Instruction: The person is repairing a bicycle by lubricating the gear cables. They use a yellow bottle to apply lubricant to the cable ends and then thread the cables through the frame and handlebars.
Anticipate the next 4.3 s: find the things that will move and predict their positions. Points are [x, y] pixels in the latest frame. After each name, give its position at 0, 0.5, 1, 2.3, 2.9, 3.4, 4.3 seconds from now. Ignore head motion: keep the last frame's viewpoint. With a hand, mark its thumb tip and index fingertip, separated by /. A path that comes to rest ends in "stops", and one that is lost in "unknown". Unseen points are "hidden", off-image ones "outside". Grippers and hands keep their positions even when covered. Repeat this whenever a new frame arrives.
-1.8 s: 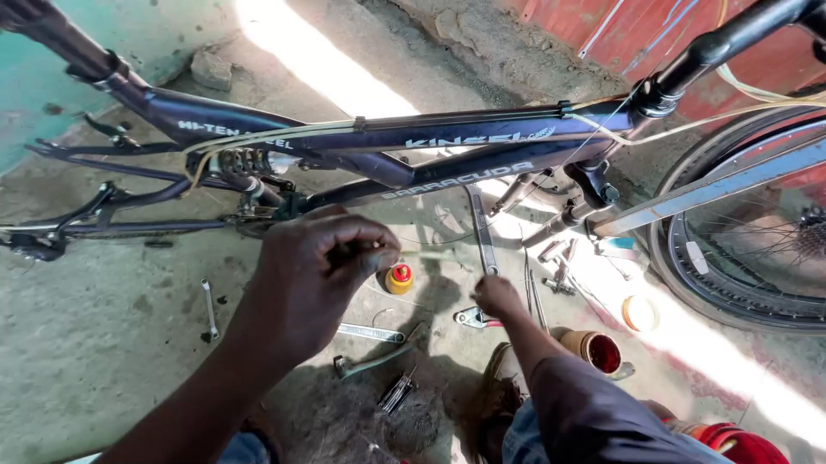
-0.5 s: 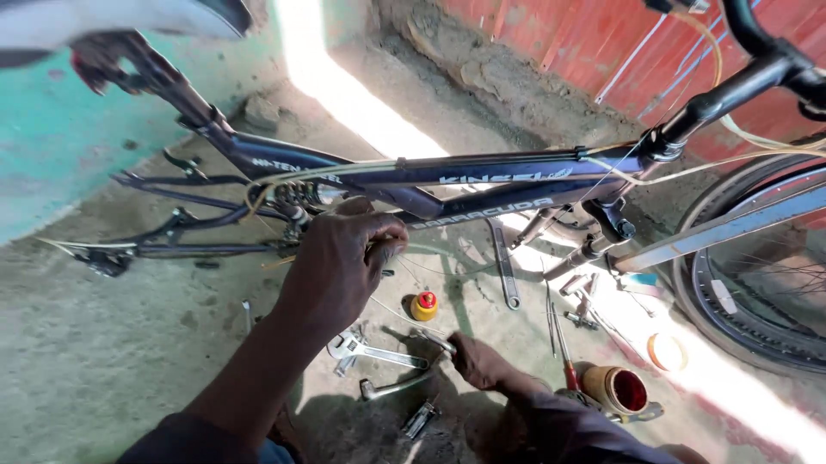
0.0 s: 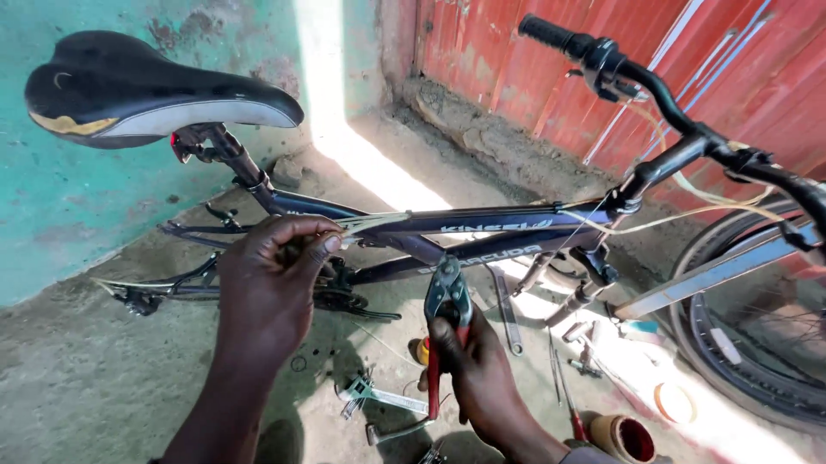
red-handled cable cutters: [447, 316] [435, 322] [421, 308] [412, 317] [408, 313] [413, 325] [410, 326]
tan cable housing piece: [374, 224] [390, 257] [386, 257] [403, 268] [385, 272] [397, 272] [396, 275]
left hand: [335, 245]/[338, 233] [366, 272]/[372, 263] [365, 272]/[371, 263] [381, 279]/[390, 272] [369, 277]/[374, 278] [382, 285]/[388, 283] [382, 282]/[390, 276]
right hand: [437, 321]/[434, 316] [441, 294]/[411, 342] [400, 318]/[403, 350] [383, 331]/[386, 315] [390, 329]/[412, 343] [391, 330]/[403, 361] [395, 341]/[382, 338]

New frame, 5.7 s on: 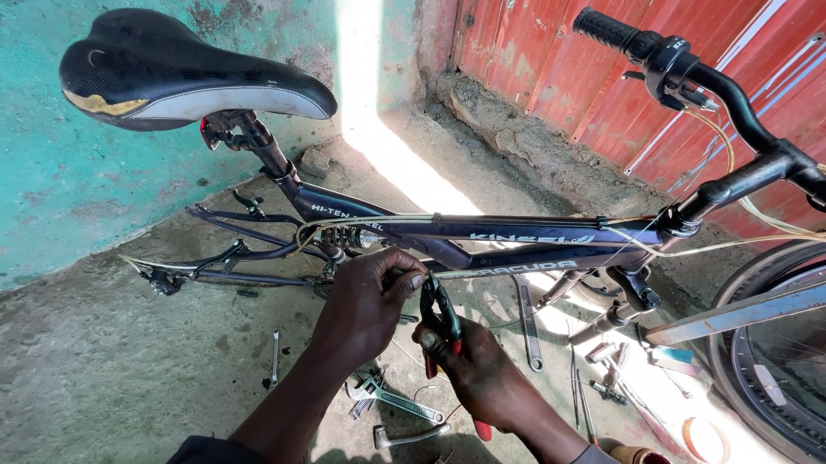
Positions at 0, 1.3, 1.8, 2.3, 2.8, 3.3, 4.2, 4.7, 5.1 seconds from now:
red-handled cable cutters: [443, 330] [461, 322] [486, 388] [545, 386] stops
tan cable housing piece: [436, 275] [422, 285] [387, 343] [407, 354] [432, 364] [443, 366] [478, 252] [448, 256] [387, 304]
left hand: [417, 283]/[421, 285] [433, 292]/[435, 291] [400, 276]/[409, 276] [423, 298]/[430, 295] [452, 307]/[455, 307] [452, 313]/[458, 320] [427, 276]/[430, 283] [391, 242]/[398, 248] [289, 209]/[306, 211]
right hand: [420, 331]/[423, 358] [422, 326]/[442, 344] [491, 393]/[500, 372] [487, 322]/[495, 281] [465, 323]/[471, 319] [459, 336]/[480, 331] [585, 256]/[601, 244] [571, 252]/[579, 249] [498, 303]/[499, 312]

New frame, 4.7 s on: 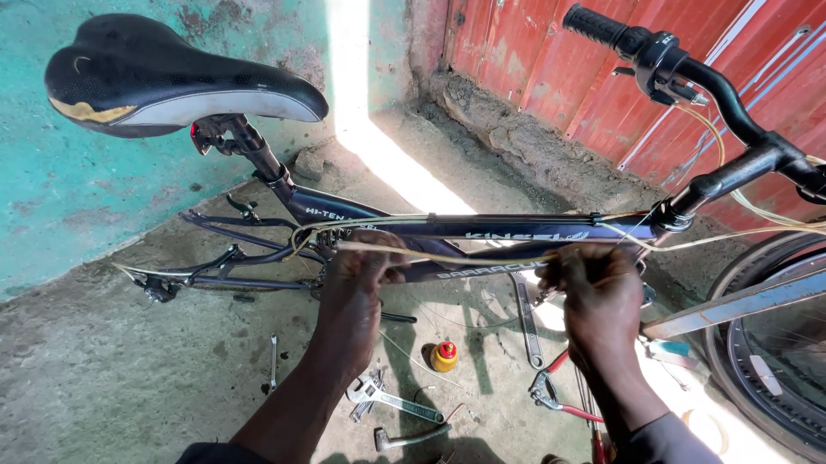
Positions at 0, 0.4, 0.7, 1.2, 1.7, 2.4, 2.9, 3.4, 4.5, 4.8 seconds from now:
yellow lubricant bottle with red cap: [444, 356] [444, 356] [444, 356] [442, 350] [438, 303] [429, 287] [453, 279] [491, 244] [461, 173] [479, 178]
tan cable housing piece: [445, 259] [385, 308] [374, 302] [359, 202] [374, 231] [374, 245] [391, 232] [359, 315] [406, 281] [422, 267]
left hand: [388, 246]/[396, 252] [286, 214]/[303, 216] [317, 210]/[325, 223] [352, 219]/[358, 221] [365, 238]/[377, 237] [410, 254]/[414, 258] [387, 242]/[408, 255] [274, 194]/[292, 192] [370, 151]/[388, 144] [403, 155]/[426, 164]
right hand: [567, 253]/[574, 250] [495, 305]/[497, 313] [460, 396]/[472, 416] [432, 375]/[448, 353] [434, 330]/[457, 293] [436, 335]/[447, 282] [445, 322]/[459, 275] [495, 271]/[498, 253] [521, 190]/[468, 177] [553, 170]/[472, 179]

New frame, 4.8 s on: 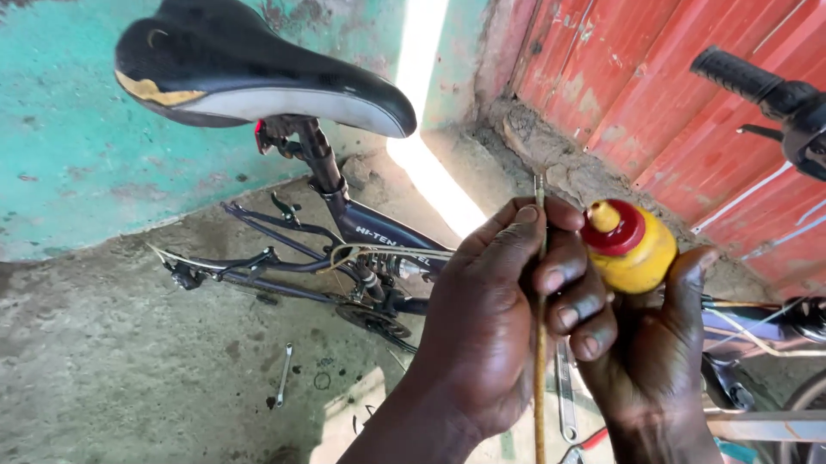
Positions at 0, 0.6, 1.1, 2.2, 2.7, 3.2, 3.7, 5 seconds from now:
yellow lubricant bottle with red cap: [627, 247] [740, 249] outside outside outside outside outside [820, 247]
tan cable housing piece: [539, 354] [604, 423] [606, 445] [608, 450] [609, 452] [611, 453] [610, 454] [494, 383]
left hand: [534, 204]/[566, 221] [641, 316]/[655, 325] [654, 339]/[673, 358] [660, 350]/[678, 363] [659, 347]/[680, 363] [660, 348]/[681, 364] [660, 348]/[681, 365] [490, 222]/[509, 221]
right hand: [716, 249]/[585, 233] outside/[754, 222] outside outside outside outside outside outside

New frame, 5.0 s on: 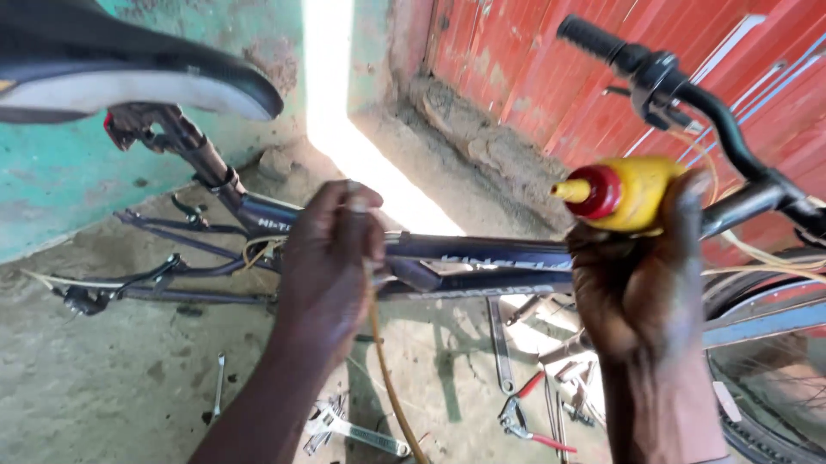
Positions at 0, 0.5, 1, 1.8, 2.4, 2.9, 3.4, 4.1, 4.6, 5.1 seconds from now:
yellow lubricant bottle with red cap: [627, 195] [538, 248] [577, 246] [483, 274] [483, 277] [491, 268] [702, 228] [791, 253] [809, 250] [798, 241]
tan cable housing piece: [383, 361] [363, 389] [384, 379] [338, 384] [261, 460] [347, 419] hidden hidden hidden hidden
thin steel inner gear cable: [452, 338] [452, 338] [452, 338] [452, 338] [452, 338] [452, 338] [452, 338] [609, 245] [588, 266] [598, 270]
left hand: [364, 205]/[383, 203] [369, 258]/[390, 275] [392, 273]/[415, 279] [336, 388]/[347, 385] [345, 413]/[351, 405] [338, 398]/[339, 397] [427, 276]/[434, 282] [641, 138]/[652, 143] [624, 159]/[630, 163] [517, 361]/[528, 360]
right hand: [706, 176]/[644, 165] [596, 225]/[521, 234] [631, 223]/[573, 227] [530, 240]/[482, 266] [526, 252]/[480, 258] [535, 242]/[484, 256] [801, 223]/[695, 196] outside/[788, 218] outside/[800, 213] outside/[813, 206]

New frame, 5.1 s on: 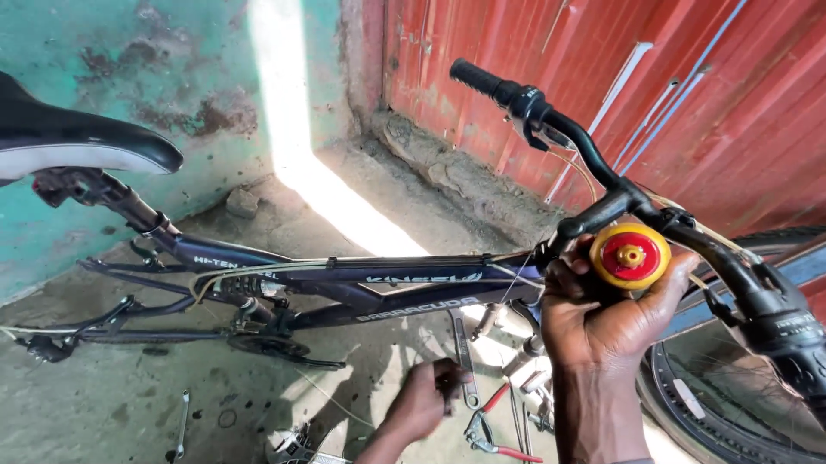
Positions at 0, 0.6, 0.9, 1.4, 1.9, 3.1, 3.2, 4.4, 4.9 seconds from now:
yellow lubricant bottle with red cap: [629, 256] [620, 261] [634, 262] [622, 276] [632, 323] [615, 287] [620, 284] [609, 269] [608, 309]
thin steel inner gear cable: [510, 286] [162, 231] [440, 249] [523, 332] [515, 295] [577, 235] [577, 230] [570, 192] [562, 194]
left hand: [452, 375]/[463, 373] [424, 157]/[429, 163] [400, 226]/[395, 224] [480, 358]/[455, 360] [472, 346]/[484, 319] [482, 333]/[484, 336] [485, 334]/[487, 337] [557, 196]/[562, 189] [543, 214]/[549, 210]
right hand: [703, 256]/[636, 227] [691, 256]/[615, 230] [709, 257]/[633, 234] [679, 265]/[616, 259] [672, 319]/[624, 309] [649, 284]/[626, 295] [651, 284]/[629, 294] [627, 270]/[606, 270] [632, 320]/[604, 306]

